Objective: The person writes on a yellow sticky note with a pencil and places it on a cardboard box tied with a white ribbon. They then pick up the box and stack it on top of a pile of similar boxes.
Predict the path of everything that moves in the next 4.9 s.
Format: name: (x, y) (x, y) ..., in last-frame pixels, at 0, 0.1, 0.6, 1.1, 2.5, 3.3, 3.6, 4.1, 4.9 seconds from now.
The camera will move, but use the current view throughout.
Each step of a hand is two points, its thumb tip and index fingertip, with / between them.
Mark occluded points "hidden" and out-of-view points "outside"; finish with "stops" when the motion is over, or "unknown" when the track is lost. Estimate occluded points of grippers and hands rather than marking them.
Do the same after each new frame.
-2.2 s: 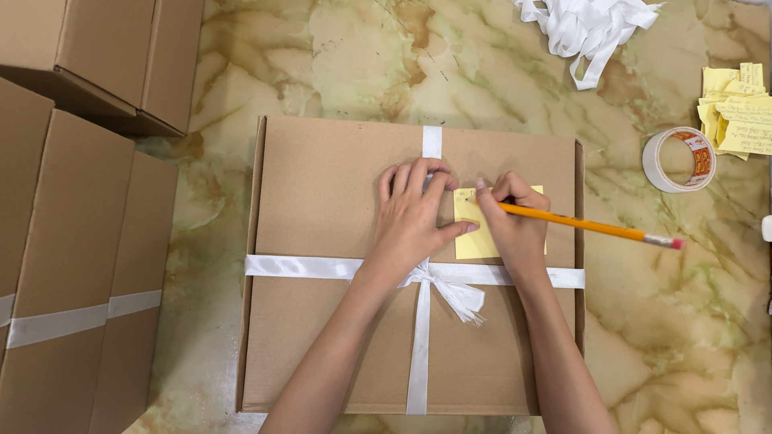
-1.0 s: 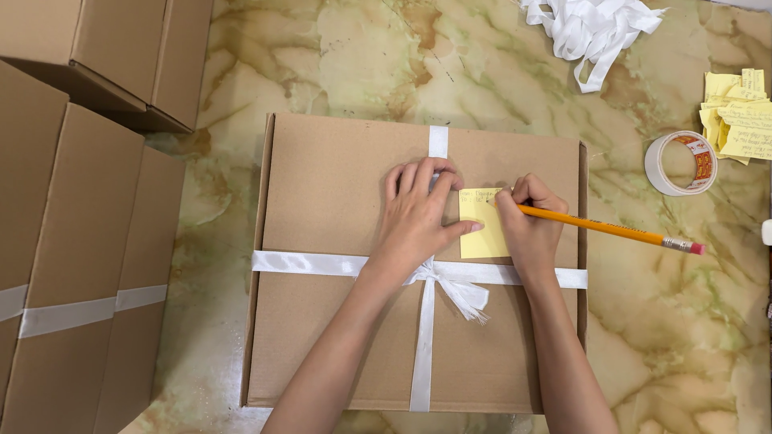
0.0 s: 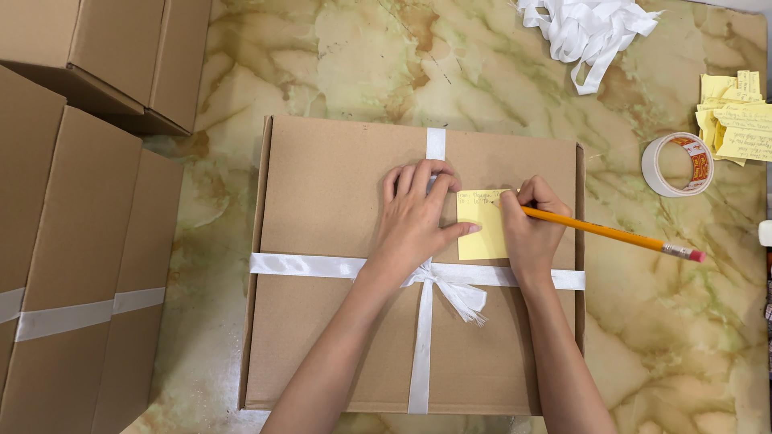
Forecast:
orange pencil with pink eraser: (601, 230) (600, 233) (609, 232) (607, 233) (620, 236) (619, 239) (629, 237) (635, 237) (649, 245)
right hand: (512, 197)/(521, 217) (511, 190)/(519, 214) (517, 194)/(528, 215) (519, 196)/(528, 217) (526, 190)/(537, 216) (534, 199)/(544, 219) (537, 200)/(547, 216) (540, 202)/(550, 218) (571, 178)/(580, 199)

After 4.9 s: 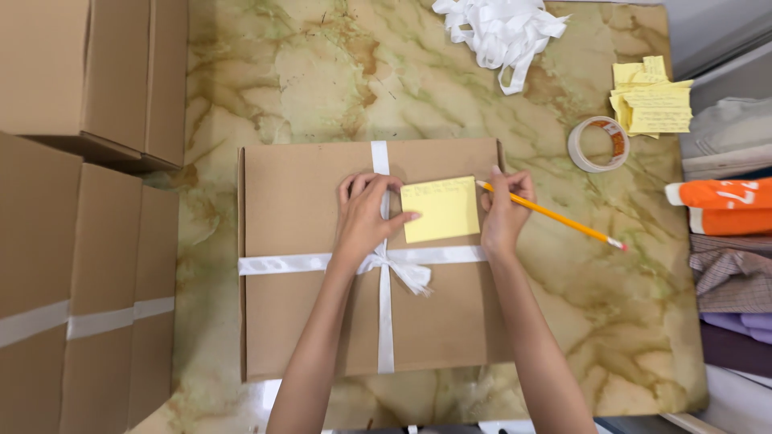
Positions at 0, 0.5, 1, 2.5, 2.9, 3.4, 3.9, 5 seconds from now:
orange pencil with pink eraser: (552, 216) (592, 203) (612, 181) (618, 183) stops
yellow sticky note with handwriting: (440, 210) (440, 210) (439, 211) (578, 282) (583, 324) (578, 336) (585, 344) (570, 330)
blank yellow sticky note pad: hidden hidden hidden (580, 293) (584, 337) (579, 349) (583, 356) (502, 298)
left hand: (416, 219)/(401, 190) (419, 214)/(409, 184) (418, 207)/(407, 184) (560, 306)/(566, 286) (555, 321)/(558, 297) (543, 321)/(549, 316) (586, 357)/(558, 308) (508, 304)/(501, 321)
right hand: (494, 168)/(503, 185) (549, 185)/(542, 192) (569, 170)/(569, 193) (602, 284)/(599, 250) (580, 390)/(627, 299) (568, 396)/(610, 301) (580, 398)/(600, 302) (573, 340)/(563, 326)

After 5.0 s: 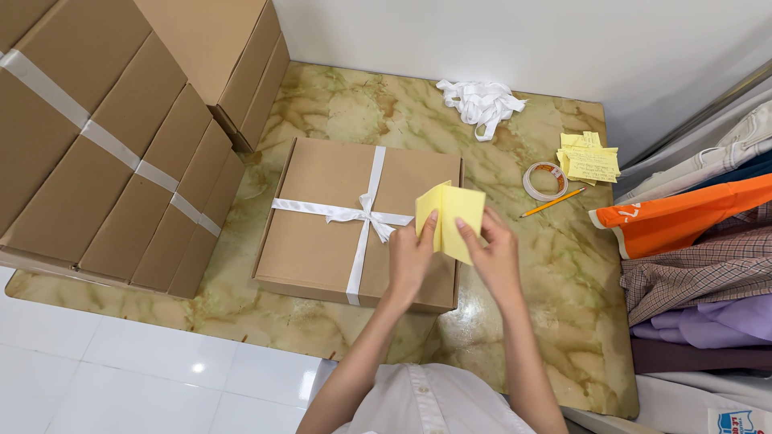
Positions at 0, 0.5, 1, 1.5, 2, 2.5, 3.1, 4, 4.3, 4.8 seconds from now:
yellow sticky note with handwriting: (462, 223) (464, 228) (476, 226) (481, 225) (560, 219) (547, 223) (579, 189) (580, 189) (572, 193) (424, 224)
blank yellow sticky note pad: (432, 216) (431, 229) (430, 227) (433, 226) (365, 203) (439, 195) (517, 147) (551, 109) stops
left hand: (432, 215)/(432, 238) (434, 220)/(430, 241) (431, 220)/(429, 240) (433, 218)/(430, 237) (367, 188)/(373, 203) (442, 185)/(435, 192) (519, 143)/(506, 151) (531, 135)/(540, 136) (507, 165)/(515, 172) (405, 199)/(424, 209)
right hand: (458, 220)/(457, 218) (466, 219)/(466, 223) (475, 216)/(477, 223) (482, 217)/(484, 222) (564, 215)/(563, 215) (552, 223)/(547, 226) (579, 186)/(576, 187) (583, 185)/(582, 185) (564, 193)/(574, 189) (426, 236)/(432, 219)

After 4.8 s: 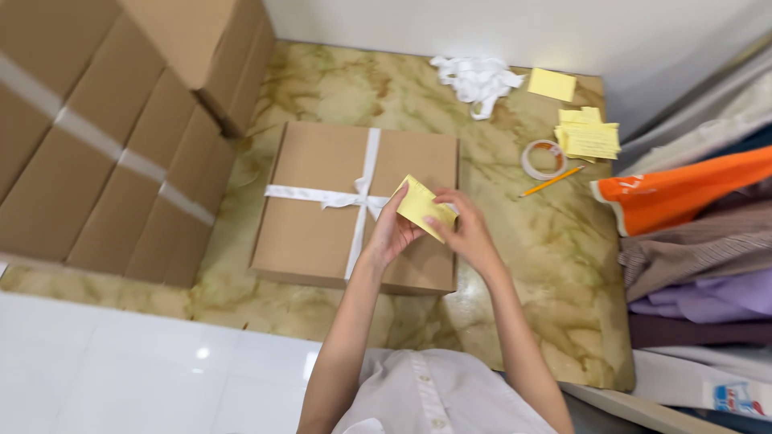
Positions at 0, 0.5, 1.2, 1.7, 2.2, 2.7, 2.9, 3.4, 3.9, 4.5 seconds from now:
yellow sticky note with handwriting: (426, 209) (424, 175) (421, 213) stops
left hand: (405, 183)/(425, 193) (376, 184)/(384, 188) (396, 198)/(398, 193) (414, 212)/(416, 210) (416, 210)/(419, 206) (415, 208)/(419, 199) (415, 210)/(420, 199) (417, 208)/(417, 192) (413, 204)/(393, 188) (425, 209)/(413, 190)
right hand: (428, 220)/(434, 203) (446, 176)/(445, 170) (437, 197)/(433, 193) (436, 195)/(433, 194) (435, 195)/(432, 194) (435, 193)/(437, 182) (433, 206)/(427, 201) (429, 213)/(423, 197) (444, 210)/(447, 196) (442, 210)/(446, 194)

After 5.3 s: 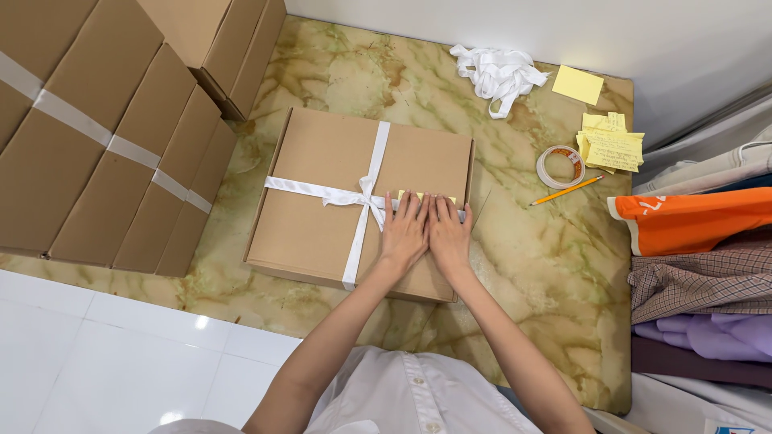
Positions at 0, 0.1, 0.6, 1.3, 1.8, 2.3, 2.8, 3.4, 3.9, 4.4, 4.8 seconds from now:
yellow sticky note with handwriting: (427, 210) (427, 210) (427, 210) (427, 210) (427, 210) (427, 210) (427, 210) (413, 224) (424, 214) hidden hidden
cardboard box tied with white ribbon: (365, 201) (365, 201) (365, 201) (365, 201) (365, 201) (365, 201) (366, 203) (350, 215) (342, 209) hidden hidden
left hand: (429, 222)/(428, 197) (428, 222)/(428, 195) (429, 221)/(425, 195) (423, 216)/(407, 193) (420, 216)/(402, 193) (388, 208)/(374, 182) (274, 210)/(256, 218) (238, 229)/(254, 230) (201, 208)/(235, 199) unknown
right hand: (430, 218)/(431, 198) (431, 218)/(430, 198) (431, 219)/(433, 197) (441, 221)/(446, 198) (443, 220)/(451, 197) (455, 224)/(473, 202) (450, 241)/(457, 238) (417, 298)/(441, 279) (434, 308)/(465, 292) unknown

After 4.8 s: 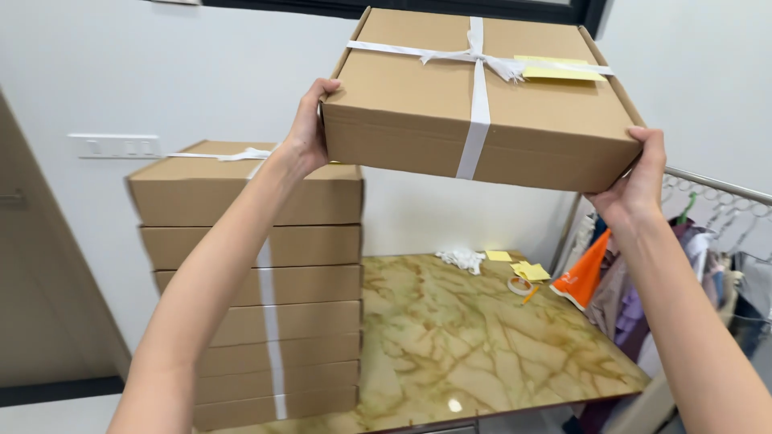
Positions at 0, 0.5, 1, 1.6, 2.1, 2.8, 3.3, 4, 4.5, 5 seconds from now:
yellow sticky note with handwriting: (558, 69) (332, 68) (311, 94) (297, 112) (295, 113) (295, 113) hidden hidden hidden hidden
cardboard box tied with white ribbon: (479, 96) (259, 94) (254, 119) (247, 137) (222, 133) (198, 130) hidden hidden hidden hidden
left hand: (339, 82)/(346, 106) (109, 79)/(124, 105) (119, 108)/(149, 130) (117, 103)/(153, 123) (60, 82)/(106, 109) (194, 146)/(181, 119) (384, 240)/(384, 229) (404, 309)/(398, 308) (406, 342)/(394, 333) (405, 341)/(392, 334)
right hand: (633, 131)/(618, 137) (395, 113)/(407, 129) (363, 122)/(390, 138) (352, 123)/(368, 133) (348, 122)/(359, 135) (294, 166)/(279, 149) (486, 248)/(482, 240) (510, 328)/(510, 320) (512, 335)/(514, 326) (506, 324)/(509, 315)

